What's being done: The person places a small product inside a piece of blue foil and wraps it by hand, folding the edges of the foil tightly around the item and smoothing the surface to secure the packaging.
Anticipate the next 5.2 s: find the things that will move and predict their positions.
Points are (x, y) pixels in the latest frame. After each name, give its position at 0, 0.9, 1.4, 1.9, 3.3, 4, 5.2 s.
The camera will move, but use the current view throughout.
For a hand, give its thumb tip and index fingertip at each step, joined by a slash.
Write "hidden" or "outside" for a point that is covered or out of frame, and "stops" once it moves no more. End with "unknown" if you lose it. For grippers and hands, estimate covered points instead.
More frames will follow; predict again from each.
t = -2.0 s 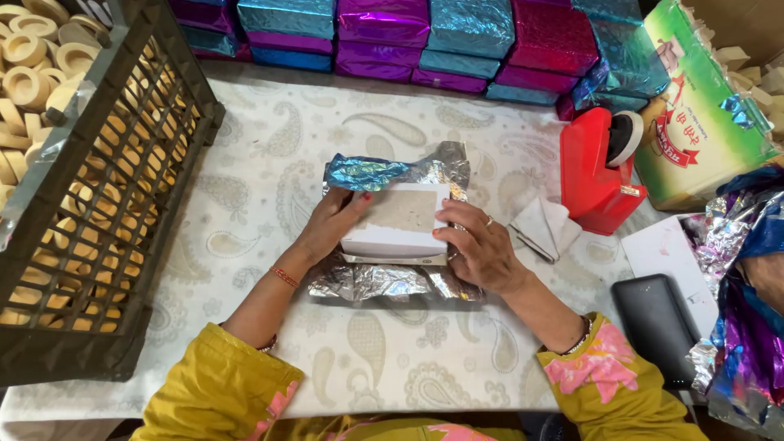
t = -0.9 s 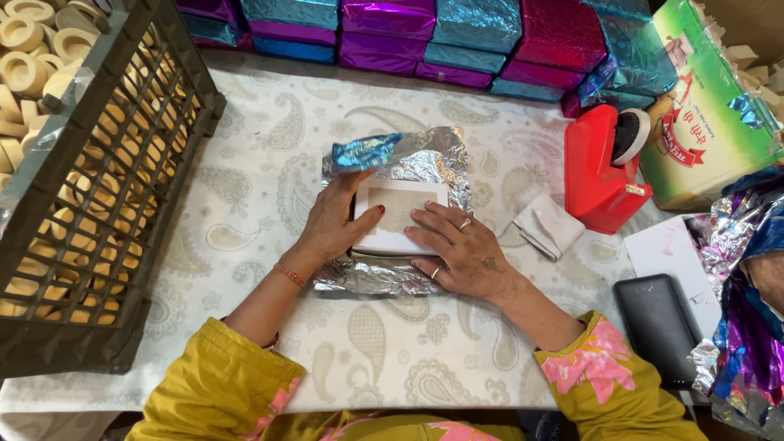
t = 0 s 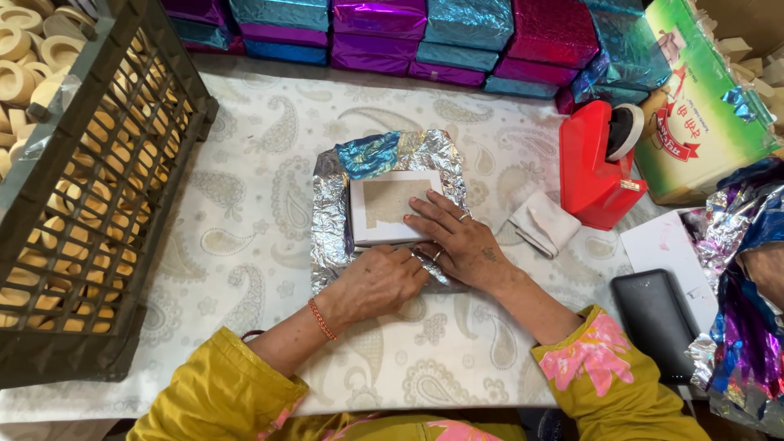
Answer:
blue and silver foil sheet: (380, 247) (383, 198) (389, 234) (393, 226) (393, 233) (396, 221) (388, 221)
left hand: (410, 285)/(405, 279) (405, 248)/(403, 243) (373, 235)/(374, 227) (377, 225)/(377, 213) (380, 230)/(372, 231) (395, 241)/(381, 189) (392, 239)/(379, 196)
right hand: (419, 247)/(410, 219) (429, 249)/(416, 226) (431, 236)/(422, 224) (445, 229)/(446, 221) (438, 236)/(443, 231) (435, 222)/(450, 213) (444, 227)/(443, 221)

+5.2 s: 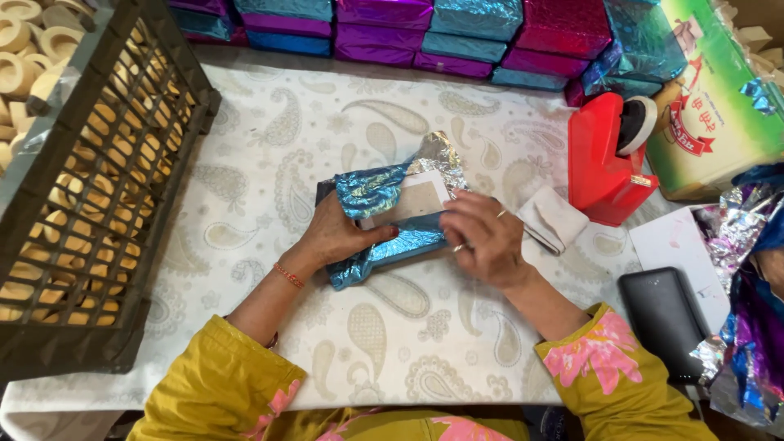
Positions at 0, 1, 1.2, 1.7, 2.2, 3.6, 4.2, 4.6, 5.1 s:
small white cardboard box: (410, 201) (414, 207) (410, 206) (422, 201) (420, 205) stops
blue and silver foil sheet: (392, 218) (402, 233) (402, 236) (392, 220) (389, 222) (384, 215) (398, 220) (398, 218) (394, 211)
left hand: (396, 236)/(383, 192) (375, 186)/(394, 172) (380, 184)/(383, 182) (392, 258)/(400, 244) (383, 281)/(405, 255) (411, 291)/(415, 237) (385, 266)/(387, 241) stops
right hand: (448, 224)/(447, 219) (425, 243)/(420, 230) (424, 242)/(419, 227) (426, 241)/(420, 230) (430, 234)/(427, 227) (415, 263)/(397, 226) (426, 253)/(433, 202) (459, 214)/(468, 184) (431, 228)/(441, 176)

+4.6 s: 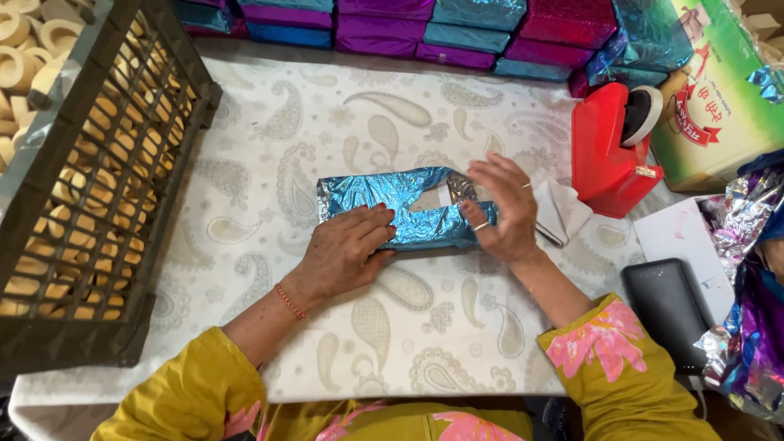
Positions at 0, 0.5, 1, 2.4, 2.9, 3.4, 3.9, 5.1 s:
piece of clear tape: hidden hidden hidden hidden (638, 160) (644, 162) (640, 173) (642, 189)
right hand: (461, 203)/(470, 172) (433, 217)/(443, 165) (446, 205)/(444, 191) (665, 147)/(673, 147) (640, 160)/(643, 167) (649, 155)/(647, 157) (643, 174)/(642, 172) (657, 194)/(643, 193)

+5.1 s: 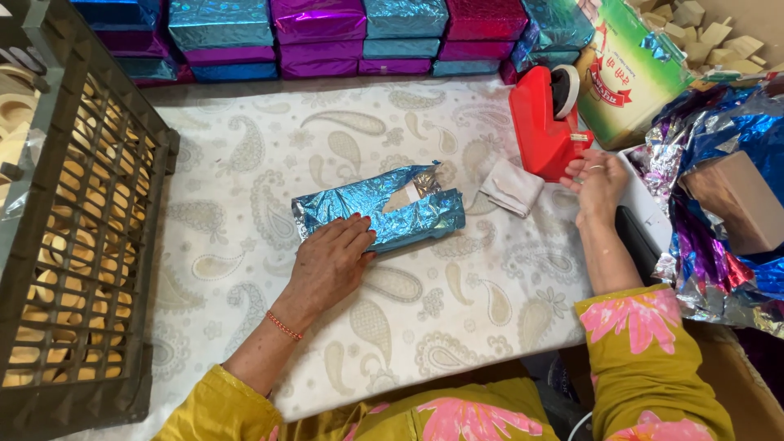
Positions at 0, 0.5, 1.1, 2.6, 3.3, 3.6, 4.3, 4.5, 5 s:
piece of clear tape: (581, 151) (579, 148) (579, 150) (381, 224) hidden hidden hidden hidden hidden
left hand: (370, 256)/(371, 236) (371, 256)/(371, 237) (371, 255)/(371, 236) (371, 256)/(373, 231) (373, 257)/(374, 235) (377, 255)/(374, 245) (363, 237)/(356, 208) (367, 248)/(356, 203) (371, 258)/(358, 194)
right hand: (593, 153)/(582, 154) (578, 150)/(573, 157) (577, 154)/(574, 161) (380, 229)/(404, 225) (429, 228)/(463, 226) (444, 212)/(458, 215) (420, 218)/(422, 209) (418, 223)/(419, 214) (415, 228)/(414, 218)

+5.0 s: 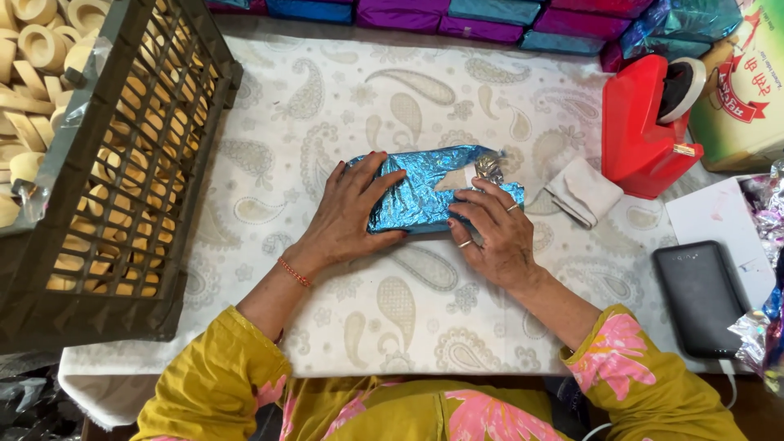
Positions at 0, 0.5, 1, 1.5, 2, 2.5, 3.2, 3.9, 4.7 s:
small white cardboard box: (454, 180) (462, 169) (463, 166) (463, 166) (464, 157) (469, 175) hidden hidden hidden
blue and silver foil sheet: (426, 190) (433, 181) (435, 177) (441, 180) (445, 177) (468, 194) (458, 194) (471, 189) (468, 191)
left hand: (400, 240)/(400, 172) (412, 234)/(402, 163) (407, 226)/(407, 208) (406, 225)/(404, 141) (410, 224)/(393, 135) (428, 236)/(416, 163) (407, 212)/(420, 201) (405, 218)/(409, 202) (405, 221)/(408, 203)
right hand: (453, 220)/(455, 210) (454, 220)/(448, 204) (455, 214)/(452, 199) (456, 216)/(452, 199) (460, 212)/(458, 194) (458, 224)/(438, 209) (460, 220)/(467, 200) (707, 131)/(714, 131) (667, 140)/(672, 144)

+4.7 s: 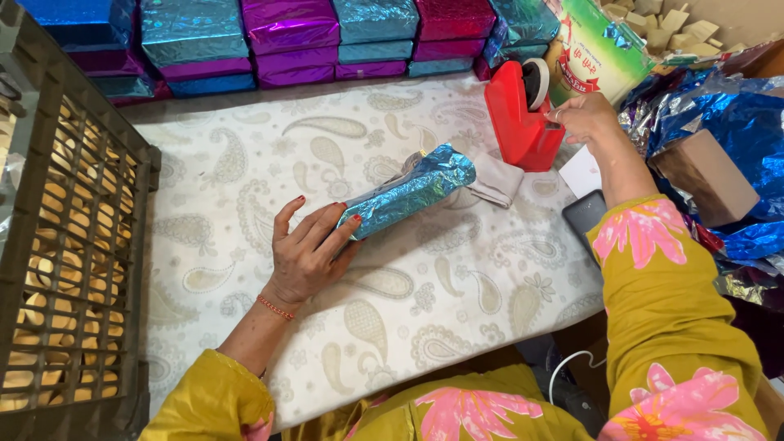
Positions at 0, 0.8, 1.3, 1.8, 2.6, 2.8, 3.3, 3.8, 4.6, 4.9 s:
blue and silver foil sheet: (404, 194) (405, 192) (406, 191) (405, 191) (388, 200) (378, 199) (365, 205) (365, 205) (404, 192) (389, 187)
piece of clear tape: (548, 115) (554, 124) (554, 132) (555, 133) (419, 191) (375, 208) (365, 213) (365, 214) hidden hidden
right hand: (547, 115)/(552, 117) (562, 124)/(561, 116) (553, 135)/(564, 129) (554, 133)/(567, 132) (429, 180)/(438, 168) (377, 205)/(387, 195) (369, 214)/(378, 199) (373, 218)/(390, 207) (432, 240)/(426, 237) (418, 188)/(402, 202)

